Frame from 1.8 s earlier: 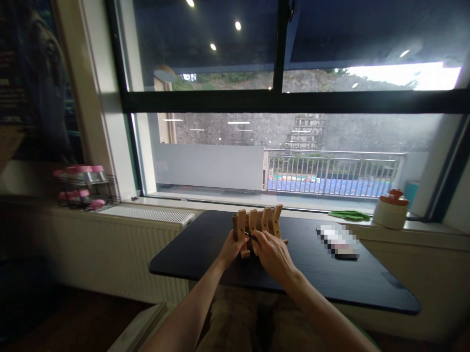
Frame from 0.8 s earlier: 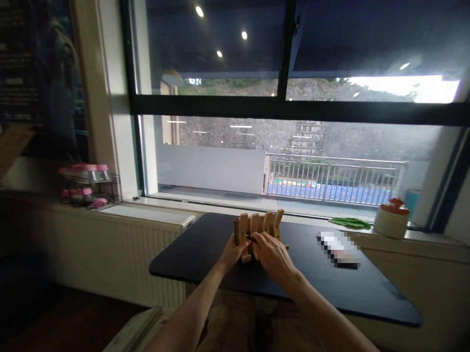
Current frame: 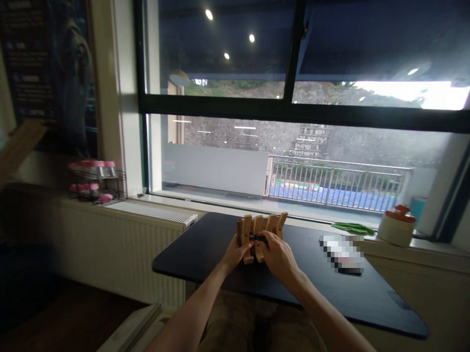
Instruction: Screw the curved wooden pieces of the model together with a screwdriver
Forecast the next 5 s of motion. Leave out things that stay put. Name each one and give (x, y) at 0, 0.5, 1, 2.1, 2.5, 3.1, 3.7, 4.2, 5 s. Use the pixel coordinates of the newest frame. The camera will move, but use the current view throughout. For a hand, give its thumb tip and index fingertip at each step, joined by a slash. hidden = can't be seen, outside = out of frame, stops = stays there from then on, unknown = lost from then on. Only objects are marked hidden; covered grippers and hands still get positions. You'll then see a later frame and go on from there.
small black screwdriver: (259, 239) (255, 240) (258, 238) (256, 247) (262, 246) (263, 249) (272, 256) (266, 261) (266, 262)
left hand: (251, 243)/(249, 236) (251, 243)/(249, 236) (251, 244)/(248, 236) (252, 247)/(249, 238) (253, 247)/(249, 237) (254, 249)/(250, 237) (256, 253)/(251, 240) stops
right hand: (264, 242)/(259, 234) (262, 247)/(255, 240) (263, 241)/(258, 235) (262, 253)/(258, 250) (261, 248)/(264, 246) (269, 255)/(264, 247) (275, 260)/(272, 252) (270, 265)/(265, 254) (268, 268)/(269, 260)

